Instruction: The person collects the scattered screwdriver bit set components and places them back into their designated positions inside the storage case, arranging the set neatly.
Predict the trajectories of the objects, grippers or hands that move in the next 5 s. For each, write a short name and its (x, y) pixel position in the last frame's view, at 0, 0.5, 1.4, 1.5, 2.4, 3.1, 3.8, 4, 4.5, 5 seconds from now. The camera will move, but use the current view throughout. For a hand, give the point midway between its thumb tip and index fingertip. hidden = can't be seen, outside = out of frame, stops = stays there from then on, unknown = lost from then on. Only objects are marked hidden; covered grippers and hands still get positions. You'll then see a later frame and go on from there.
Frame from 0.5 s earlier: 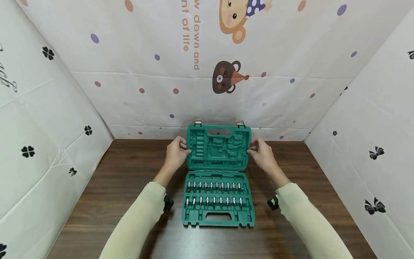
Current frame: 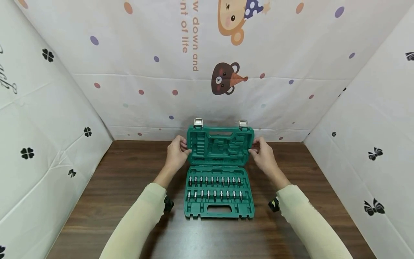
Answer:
left hand: (189, 147) (189, 148) (190, 148) (190, 149) (189, 156) (188, 151) (189, 161) (189, 162) (188, 165) (188, 170)
right hand: (253, 147) (254, 147) (257, 151) (258, 152) (261, 157) (261, 154) (256, 163) (255, 164) (253, 167) (252, 171)

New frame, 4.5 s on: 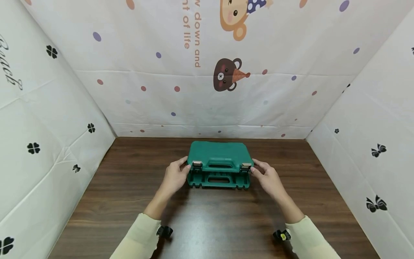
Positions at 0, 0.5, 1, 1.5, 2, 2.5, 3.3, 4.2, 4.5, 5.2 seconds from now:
left hand: (189, 161) (190, 166) (191, 169) (192, 171) (192, 175) (193, 176) stops
right hand: (255, 164) (254, 167) (252, 170) (251, 172) (249, 176) (249, 178) (248, 178) (244, 178) stops

